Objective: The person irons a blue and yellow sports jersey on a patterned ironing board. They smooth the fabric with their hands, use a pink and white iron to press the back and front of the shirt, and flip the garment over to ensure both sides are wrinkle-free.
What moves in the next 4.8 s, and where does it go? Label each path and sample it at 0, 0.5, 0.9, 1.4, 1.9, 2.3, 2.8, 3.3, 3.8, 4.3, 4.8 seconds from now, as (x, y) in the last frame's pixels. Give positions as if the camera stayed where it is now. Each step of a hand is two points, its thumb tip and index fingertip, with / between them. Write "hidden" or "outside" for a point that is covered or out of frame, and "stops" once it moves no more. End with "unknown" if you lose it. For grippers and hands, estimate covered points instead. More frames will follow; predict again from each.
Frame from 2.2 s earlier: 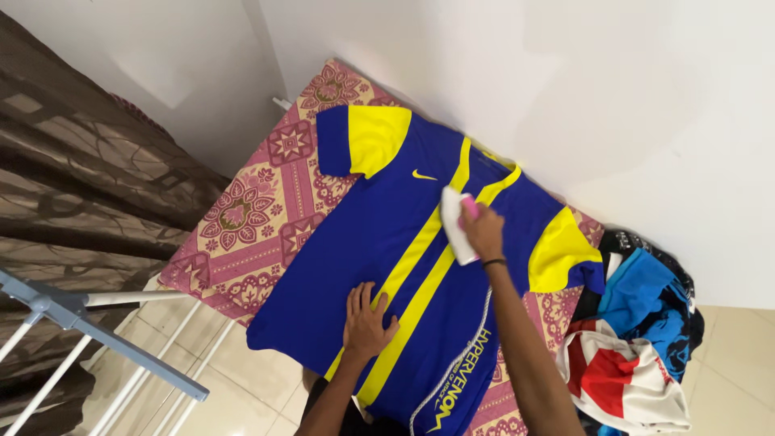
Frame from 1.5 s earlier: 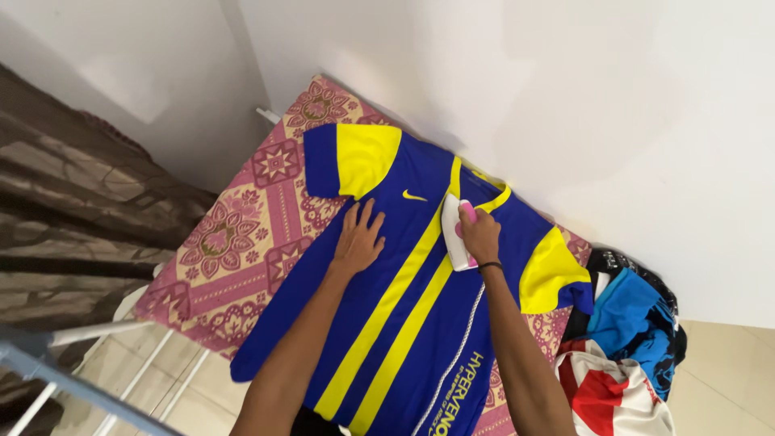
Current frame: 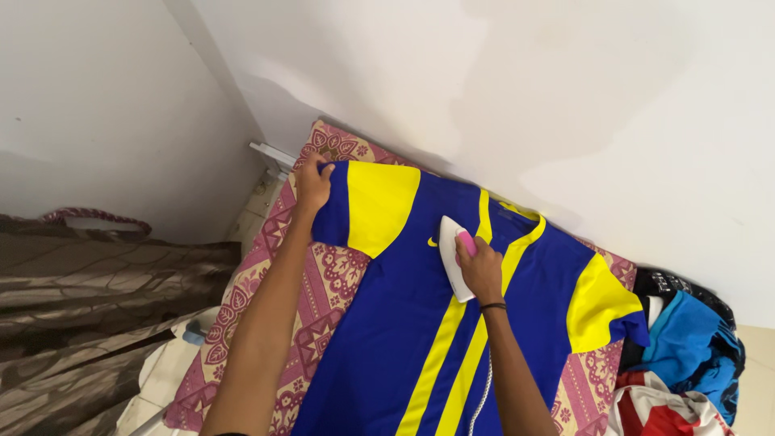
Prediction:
pink and white iron: (458, 257) (460, 254) (458, 254) (452, 259) (460, 240) (451, 233) (428, 244) (437, 219) (437, 274) (422, 306) (443, 338)
left hand: (332, 165)/(323, 163) (316, 190)/(296, 185) (317, 223)/(307, 217) (385, 271)/(376, 245) (385, 273)/(374, 247) (384, 271)/(373, 247) (383, 270)/(370, 246) (382, 272)/(371, 247) (379, 269)/(370, 246) (377, 272)/(368, 249) (356, 292)/(341, 265)
right hand: (456, 242)/(468, 251) (459, 237)/(472, 249) (459, 235)/(471, 248) (452, 242)/(464, 251) (461, 217)/(470, 230) (452, 212)/(464, 224) (429, 224)/(441, 231) (437, 196)/(450, 207) (438, 258)/(452, 267) (424, 294)/(433, 303) (444, 321)/(454, 332)

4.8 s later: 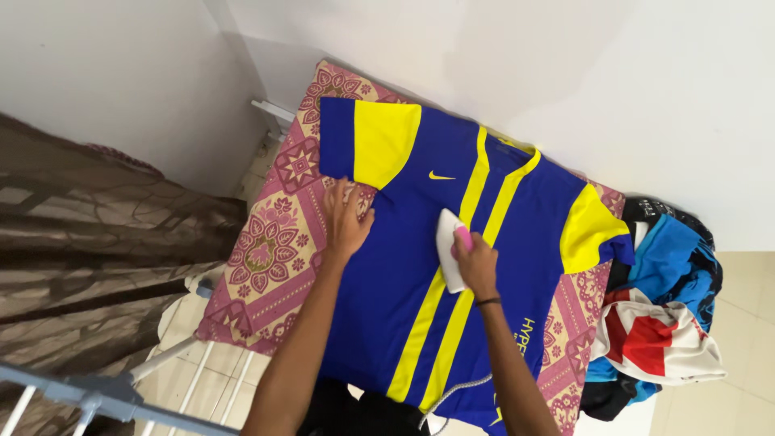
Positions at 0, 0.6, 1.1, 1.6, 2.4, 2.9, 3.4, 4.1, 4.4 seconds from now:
pink and white iron: (454, 249) (415, 239) (412, 251) (435, 173) (375, 129) (363, 127) (344, 130) (377, 139) (335, 146)
left hand: (373, 211)/(359, 186) (356, 256)/(350, 251) (358, 255)/(354, 237) (364, 246)/(352, 232) (360, 243)/(347, 227) stops
right hand: (455, 233)/(464, 245) (412, 224)/(425, 227) (408, 236)/(423, 241) (440, 148)/(445, 164) (368, 98)/(381, 109) (362, 96)/(373, 108) (339, 101)/(353, 115) (380, 108)/(386, 128) (329, 118)/(341, 134)

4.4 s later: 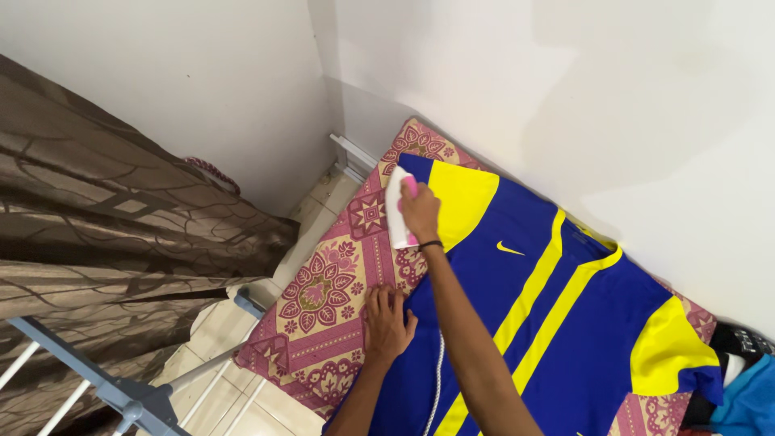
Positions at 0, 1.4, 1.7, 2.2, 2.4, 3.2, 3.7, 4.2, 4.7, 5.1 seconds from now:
pink and white iron: (403, 208) (408, 214) (488, 213) (439, 189) (408, 191) (486, 203) (408, 185) (474, 201) (433, 209) (385, 203)
right hand: (404, 182)/(411, 197) (421, 187)/(425, 204) (504, 184)/(503, 201) (443, 161)/(450, 171) (406, 162)/(416, 174) (496, 175)/(495, 185) (407, 154)/(413, 167) (490, 176)/(485, 196) (439, 181)/(442, 196) (389, 178)/(395, 196)

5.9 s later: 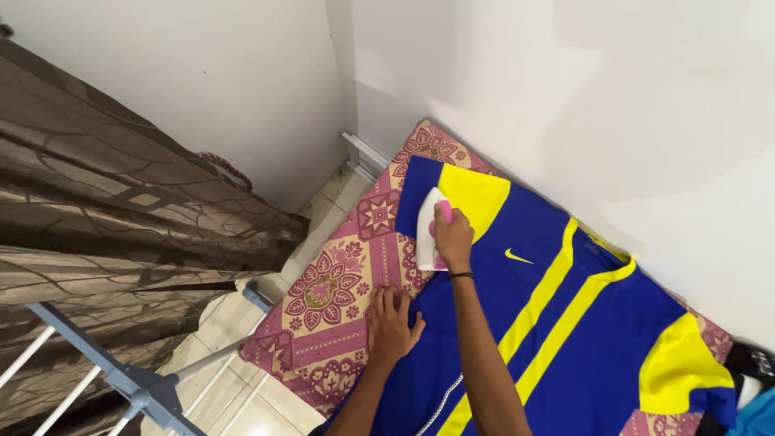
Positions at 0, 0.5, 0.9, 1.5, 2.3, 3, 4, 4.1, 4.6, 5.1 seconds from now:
pink and white iron: (434, 230) (413, 201) (413, 177) (441, 235) (452, 196) (471, 211) (473, 296) (480, 322) (531, 422) (537, 433)
left hand: (419, 314)/(404, 293) (419, 310)/(403, 289) (418, 310)/(403, 289) (420, 313)/(404, 291) (419, 314)/(403, 292) (418, 313)/(403, 292) (415, 314)/(402, 294) (413, 313)/(400, 294) (408, 320)/(396, 299) (407, 333)/(400, 317)
right hand: (438, 204)/(443, 220) (413, 174)/(424, 186) (421, 150)/(427, 160) (453, 210)/(451, 228) (465, 168)/(470, 177) (486, 187)/(491, 199) (488, 278)/(482, 292) (496, 305)/(489, 318) (549, 410)/(543, 418) (549, 418)/(549, 431)

